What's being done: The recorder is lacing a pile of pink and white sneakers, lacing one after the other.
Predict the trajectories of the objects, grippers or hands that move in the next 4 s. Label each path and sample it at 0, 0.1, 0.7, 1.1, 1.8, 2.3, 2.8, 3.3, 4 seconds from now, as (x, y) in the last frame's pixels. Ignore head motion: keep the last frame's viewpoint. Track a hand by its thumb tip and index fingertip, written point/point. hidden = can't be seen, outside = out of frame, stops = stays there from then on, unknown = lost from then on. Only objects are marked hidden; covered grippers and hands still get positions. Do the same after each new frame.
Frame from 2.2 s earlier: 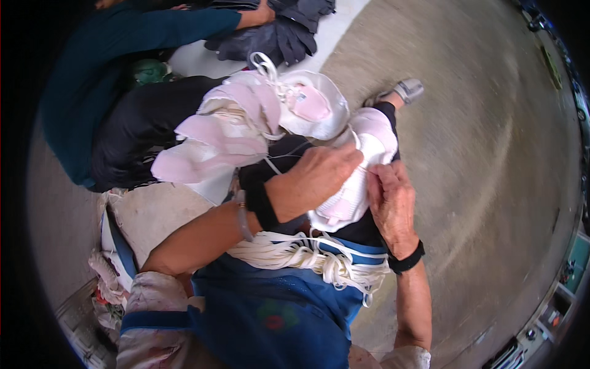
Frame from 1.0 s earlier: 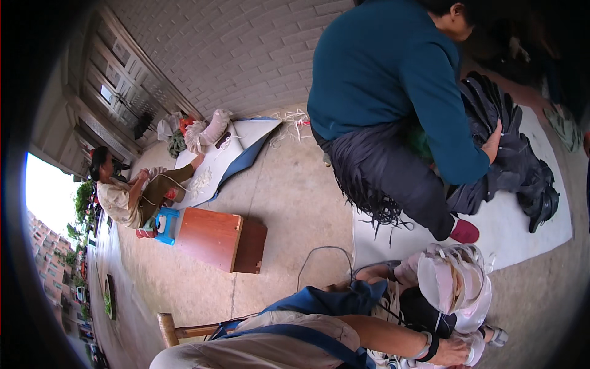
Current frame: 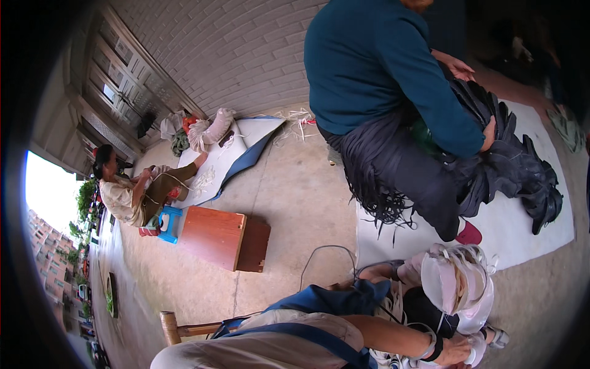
pink and white sneaker upper: (476, 351) (477, 350) (446, 362) (447, 364) (451, 364) (451, 365) (454, 368) (452, 366) outside
white shoelace: hidden hidden (450, 355) (449, 355) (452, 354) (452, 356) (453, 357) (456, 344) (459, 362)
left hand: (457, 357)/(455, 354) (458, 356)/(457, 354) (449, 349)/(450, 347) (446, 351)/(450, 347) (450, 349)/(454, 347) (450, 349)/(454, 346) (453, 348)/(455, 346) (460, 339)/(460, 339) (451, 362)/(451, 356)
right hand: (456, 365)/(455, 366) outside/(455, 366) (448, 364)/(452, 361) (443, 366)/(451, 361) (450, 364)/(452, 365) (447, 365)/(452, 364) (451, 368)/(458, 367) (449, 354)/(455, 349) outside/(464, 358)

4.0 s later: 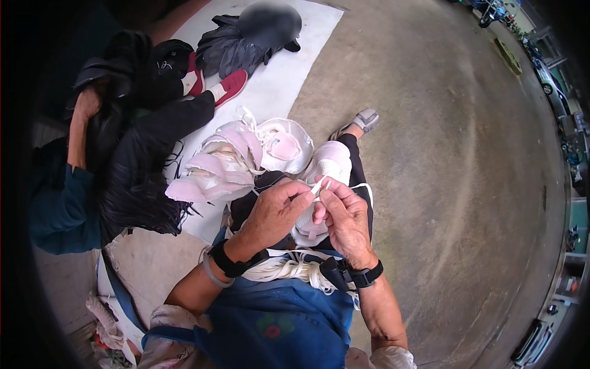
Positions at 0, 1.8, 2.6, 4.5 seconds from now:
pink and white sneaker upper: (312, 220) (312, 220) (312, 220) (322, 196)
white shoelace: (316, 188) (168, 222) (243, 248) (320, 188)
right hand: (325, 192)/(316, 180) (390, 211)/(386, 205) (360, 237)/(351, 222) (341, 203)/(345, 200)

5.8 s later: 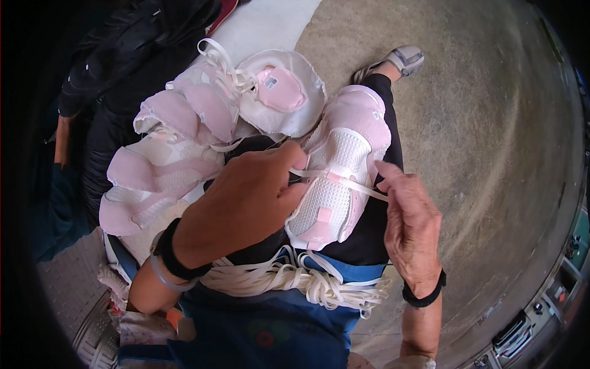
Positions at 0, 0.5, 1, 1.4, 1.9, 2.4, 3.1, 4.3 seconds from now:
pink and white sneaker upper: (337, 180) (331, 183) (323, 190) (328, 189) (335, 187) (333, 188) (334, 189) (340, 187)
white shoelace: (343, 181) (310, 189) (298, 171) (313, 161) (324, 164) (323, 163) (338, 173) (300, 154)
left hand: (299, 181)/(295, 169) (283, 192)/(292, 186) (295, 199)/(294, 195) (304, 180)/(298, 177) (307, 158)/(305, 153) (313, 160)/(314, 164) (314, 159)/(310, 160) (314, 190)/(316, 179)
right hand: (391, 184)/(380, 172) (342, 216)/(331, 197) (340, 207)/(328, 185) (350, 191)/(339, 173) (371, 193)/(372, 187) (377, 196)/(376, 186) (371, 188)/(373, 181) (357, 213)/(374, 183)

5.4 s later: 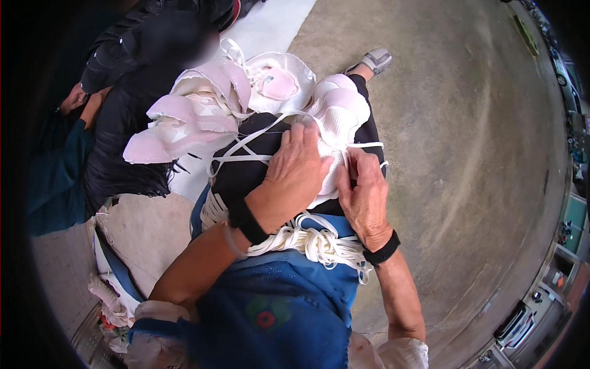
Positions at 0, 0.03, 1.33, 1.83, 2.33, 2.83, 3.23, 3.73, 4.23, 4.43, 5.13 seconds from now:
pink and white sneaker upper: (334, 148) (334, 148) (323, 140) (318, 151) (315, 152) (319, 137) (327, 148) (327, 148) (327, 148) (327, 148) (327, 127)
white shoelace: (321, 131) (321, 131) (305, 116) (314, 118) (315, 115) (315, 123) (311, 207) (342, 221) (352, 224) (320, 217) (316, 183)
left hand: (327, 160)/(314, 126) (325, 159)/(313, 125) (302, 148)/(306, 130) (303, 144)/(309, 133) (302, 143)/(308, 130) (302, 139)/(307, 121) (310, 167)/(306, 176) (340, 311)/(344, 306) (315, 263)/(319, 266) (327, 168)/(331, 185) (332, 179)/(331, 179)
right hand: (346, 169)/(350, 151) (345, 169)/(350, 152) (319, 147)/(328, 147) (325, 138)/(334, 142) (313, 146)/(323, 148) (318, 149)/(325, 148) (298, 291)/(300, 293) (360, 189)/(325, 200) (352, 274)/(338, 277) (310, 273)/(300, 271) (350, 151)/(350, 146)

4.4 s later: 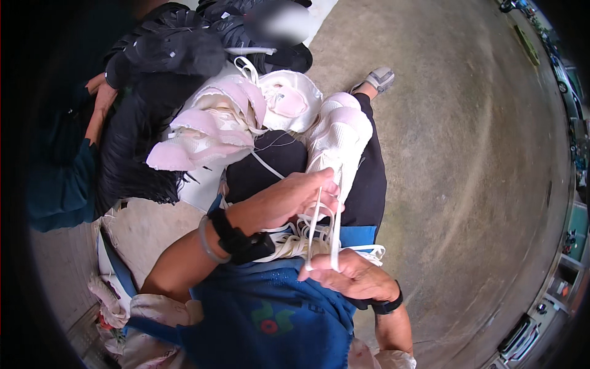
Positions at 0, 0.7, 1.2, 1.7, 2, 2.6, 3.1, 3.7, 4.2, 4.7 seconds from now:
pink and white sneaker upper: (335, 157) (332, 143) (332, 157) (334, 157) (332, 158) (334, 154) (338, 157) (338, 155) (338, 149) (332, 155)
white shoelace: (324, 226) (321, 195) (339, 200) (329, 206) (320, 214) (329, 212) (344, 185) (338, 175) (335, 166) (322, 214)
left hand: (332, 181)/(335, 197) (337, 191)/(336, 192) (335, 188)/(326, 196) (319, 199)/(306, 195) (316, 201)/(298, 198) (324, 197)/(310, 197) (330, 194)/(319, 197) (330, 201)/(319, 201) (330, 201)/(324, 200) (313, 204)/(310, 207)
right hand: (314, 278)/(305, 276) (353, 166)/(354, 161) (351, 175)/(351, 176) (348, 175)/(352, 169) (350, 171)/(353, 165) (355, 163)/(355, 163) (361, 174)/(361, 174) (353, 174)/(357, 169) (349, 177)/(352, 165) (346, 175)/(351, 167)

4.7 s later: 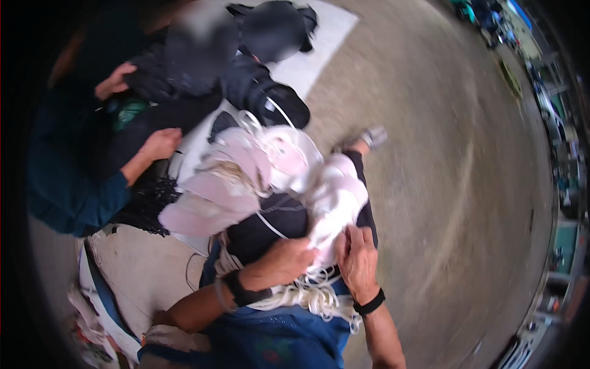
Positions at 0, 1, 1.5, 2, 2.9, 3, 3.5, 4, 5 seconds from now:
pink and white sneaker upper: (333, 220) (332, 226) (331, 230) (331, 230) (331, 230) (331, 230) (333, 232) (346, 254) (346, 254)
white shoelace: (321, 269) (325, 258) (316, 244) (320, 262) (311, 325) (311, 331) (295, 232) (343, 255) (506, 294)
left hand: (313, 260)/(310, 262) (320, 282)/(307, 284) (312, 254)/(308, 272) (283, 229)/(305, 251) (205, 319)/(299, 331) (200, 334)/(294, 333) (177, 271)/(280, 300) (262, 239)/(292, 269) (378, 250)/(382, 242)
right hand: (344, 237)/(348, 230) (339, 245)/(346, 224) (352, 246)/(357, 236) (379, 274)/(364, 274) (355, 267)/(360, 252) (351, 259)/(364, 237) (323, 242)/(317, 237) (376, 268)/(361, 259) unknown

